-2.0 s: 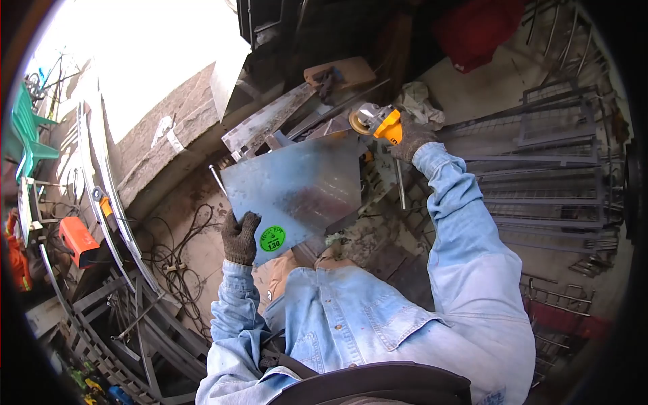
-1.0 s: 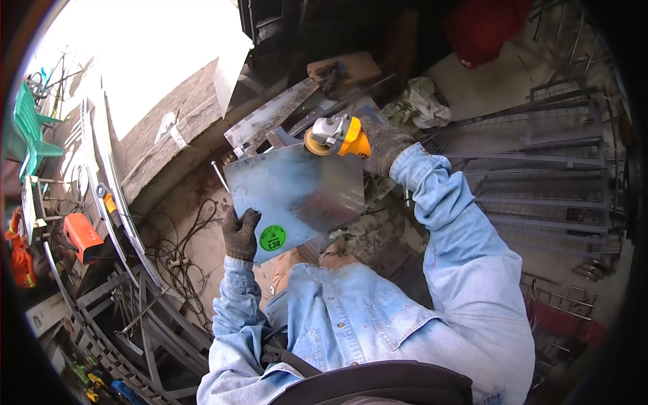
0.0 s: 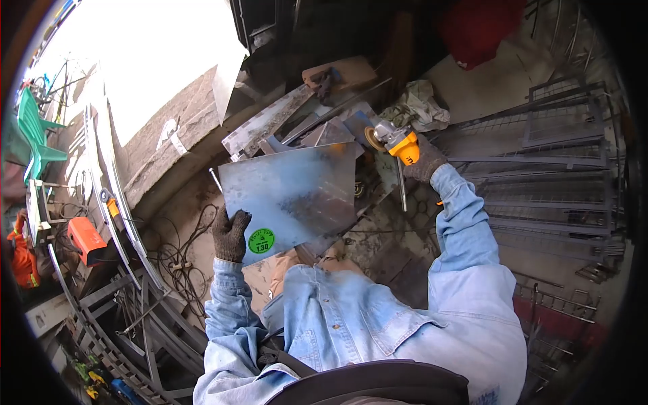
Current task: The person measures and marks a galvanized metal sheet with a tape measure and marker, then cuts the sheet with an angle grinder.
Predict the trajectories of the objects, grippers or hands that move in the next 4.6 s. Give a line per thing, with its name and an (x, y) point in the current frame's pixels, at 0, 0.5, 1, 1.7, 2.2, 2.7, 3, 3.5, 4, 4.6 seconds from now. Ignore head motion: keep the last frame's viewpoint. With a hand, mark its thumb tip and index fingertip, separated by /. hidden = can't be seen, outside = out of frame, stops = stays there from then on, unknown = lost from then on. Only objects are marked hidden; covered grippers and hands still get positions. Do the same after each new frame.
galvanized metal sheet: (289, 197) (248, 180) (290, 222) (293, 206) (288, 204) hidden hidden hidden hidden hidden
yellow angle grinder: (404, 147) (427, 166) (436, 203) (408, 194) (354, 165) (350, 164) stops
left hand: (246, 213)/(243, 204) (208, 231)/(199, 220) (301, 275)/(306, 268) (315, 225)/(302, 195) (313, 199)/(287, 160) unknown
right hand: (406, 172)/(415, 141) (415, 184)/(424, 159) (421, 216)/(425, 197) (399, 207)/(398, 195) (349, 179)/(351, 176) unknown

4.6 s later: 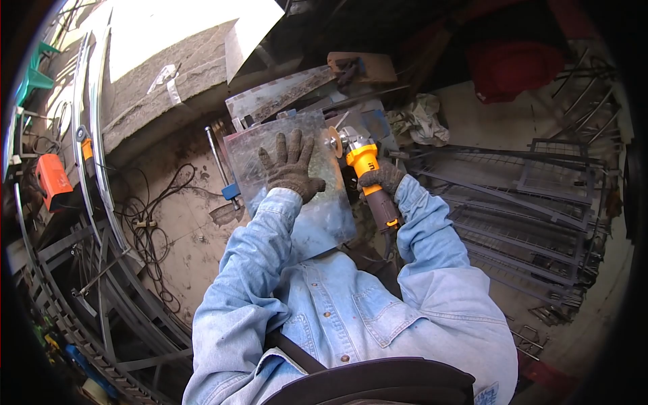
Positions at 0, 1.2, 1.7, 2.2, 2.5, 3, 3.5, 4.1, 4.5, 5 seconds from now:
galvanized metal sheet: hidden hidden (307, 183) (279, 187) (281, 193) (336, 194) hidden hidden hidden (324, 188)
yellow angle grinder: (366, 166) (371, 196) (383, 214) (378, 239) (393, 239) (404, 224) (398, 218) (390, 211) (390, 217) (393, 236)
right hand: (360, 182)/(359, 177) (365, 213)/(365, 204) (371, 205)/(375, 193) (387, 236)/(388, 227) (386, 216)/(391, 206) (400, 237)/(395, 227) unknown

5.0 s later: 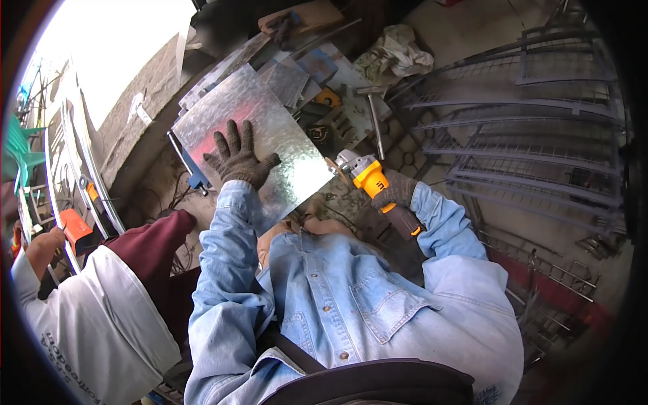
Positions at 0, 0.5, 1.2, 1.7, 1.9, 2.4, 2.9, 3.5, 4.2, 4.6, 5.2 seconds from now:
galvanized metal sheet: (253, 147) (255, 146) (261, 151) (248, 148) (244, 149) stops
yellow angle grinder: (374, 183) (391, 214) (419, 187) (373, 151) (350, 136) (339, 128) (329, 120) (322, 113) (322, 113) (316, 105) (310, 95)
left hand: (278, 159)/(246, 124) (279, 152)/(257, 128) (382, 242)/(385, 225) (271, 162)/(238, 117) (272, 162)/(238, 116) unknown
right hand: (374, 205)/(370, 190) (372, 206)/(368, 192) (425, 198)/(413, 186) (371, 167)/(365, 156) (347, 152)/(345, 143) unknown

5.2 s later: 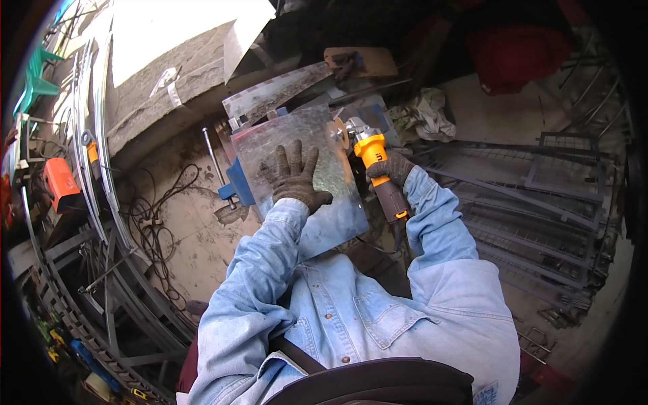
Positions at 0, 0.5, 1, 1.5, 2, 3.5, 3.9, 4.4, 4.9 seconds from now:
yellow angle grinder: (374, 157) (374, 156) (368, 143) (386, 148) (426, 232) (419, 241) (397, 187) (379, 171) (379, 170)
right hand: (367, 174)/(369, 170) (367, 174)/(368, 169) (363, 159)/(364, 157) (381, 163)/(375, 159) (422, 237)/(410, 223) (422, 220)/(420, 211) (392, 161)/(392, 158) (366, 162)/(368, 160) (370, 172)/(374, 168)

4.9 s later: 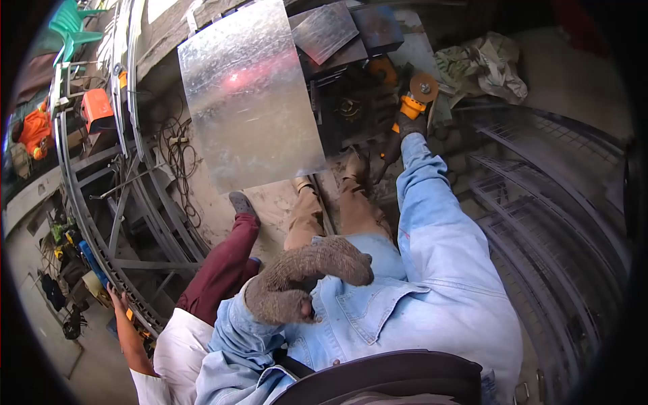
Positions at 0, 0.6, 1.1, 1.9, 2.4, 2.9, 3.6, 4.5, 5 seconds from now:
galvanized metal sheet: (250, 99) (250, 99) (248, 99) (244, 117) (230, 140) (240, 240) (327, 245) (327, 248) (338, 237)
left hand: (314, 309)/(356, 282) outside (300, 167)/(313, 156) (256, 190)/(260, 177) (259, 201)/(251, 191) (258, 285)/(253, 278) (300, 285)/(301, 276) (276, 232)/(268, 227) (297, 236)/(287, 233)
right hand: (396, 111)/(405, 109) (401, 112)/(415, 113) (399, 126)/(417, 121) (326, 260)/(322, 243) (342, 259)/(340, 250) (353, 237)/(350, 229) (381, 240)/(373, 227) (379, 299)/(375, 290) (361, 258)/(356, 238)

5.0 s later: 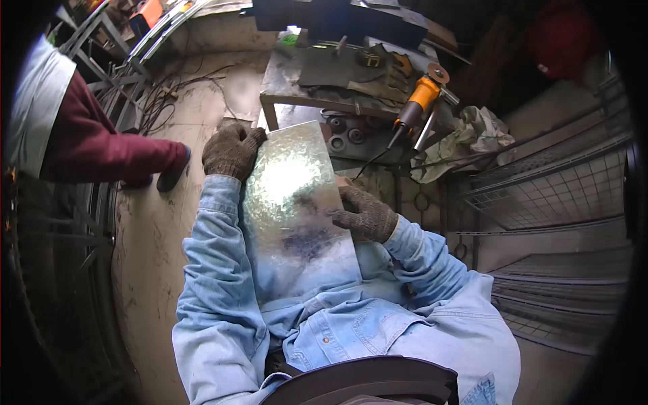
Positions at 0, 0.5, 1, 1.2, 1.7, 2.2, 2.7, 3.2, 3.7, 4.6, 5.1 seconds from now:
galvanized metal sheet: (299, 208) (311, 225) (299, 229) (313, 225) (305, 238) stops
black and yellow tape measure: (371, 60) (371, 60) (378, 50) (352, 115) (313, 195) (301, 196) (309, 206) (306, 210) (319, 155) (303, 197) (327, 160)
left hand: (266, 134)/(249, 139) (279, 156)/(264, 163) (267, 167)/(254, 170) (278, 159)/(264, 162) (306, 181)/(294, 162) (298, 183)/(294, 169) (298, 202)/(296, 185) (291, 206)/(291, 193) (218, 179)/(217, 174) (284, 193)/(284, 184) (220, 178)/(221, 172)
right hand: (336, 218)/(333, 197) (376, 74)/(382, 60) (364, 60)/(379, 46) (344, 129)/(355, 102) (310, 203)/(302, 168) (304, 216)/(298, 170) (304, 221)/(293, 184) (315, 221)/(296, 189) (317, 160)/(316, 147) (294, 209)/(291, 178) (321, 175)/(324, 151)

